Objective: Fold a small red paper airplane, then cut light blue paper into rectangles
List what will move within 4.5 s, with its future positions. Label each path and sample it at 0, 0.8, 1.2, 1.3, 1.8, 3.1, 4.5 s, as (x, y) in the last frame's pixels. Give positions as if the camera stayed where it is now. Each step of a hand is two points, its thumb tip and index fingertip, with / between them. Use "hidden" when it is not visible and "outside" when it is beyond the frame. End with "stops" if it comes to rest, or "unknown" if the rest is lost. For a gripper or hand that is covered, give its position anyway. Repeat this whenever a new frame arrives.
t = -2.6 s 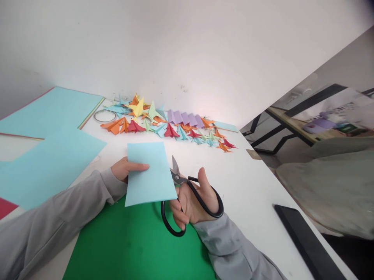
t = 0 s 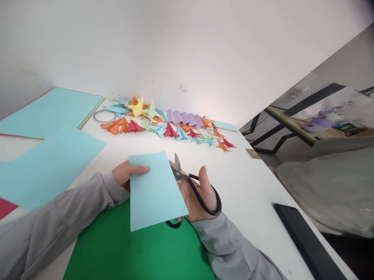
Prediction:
black-handled scissors: (185, 180) (184, 179) (185, 179) (185, 179) (185, 179) (197, 163) (202, 169)
light blue paper rectangle: (155, 189) (156, 194) (157, 197) (157, 198) (157, 200) (160, 184) (162, 195)
left hand: (153, 168)/(159, 164) (154, 172)/(159, 167) (154, 172)/(159, 170) (152, 169)/(155, 170) (153, 168)/(155, 171) (155, 179)/(154, 169) (126, 162)/(124, 162)
right hand: (198, 165)/(165, 162) (196, 163)/(165, 160) (194, 164)/(166, 161) (194, 165)/(166, 161) (197, 163)/(165, 163) (191, 167)/(198, 158) (171, 174)/(182, 188)

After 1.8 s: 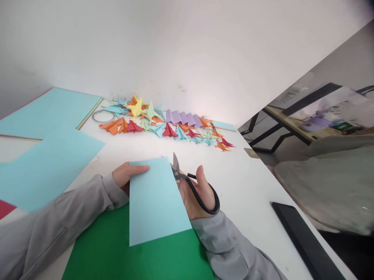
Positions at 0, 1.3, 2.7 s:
black-handled scissors: (185, 179) (196, 163) (201, 169)
light blue paper rectangle: (156, 200) (159, 184) (162, 195)
left hand: (152, 168)/(154, 171) (154, 180)/(153, 169) (125, 162)/(123, 163)
right hand: (196, 163)/(164, 163) (191, 167)/(198, 158) (170, 174)/(181, 188)

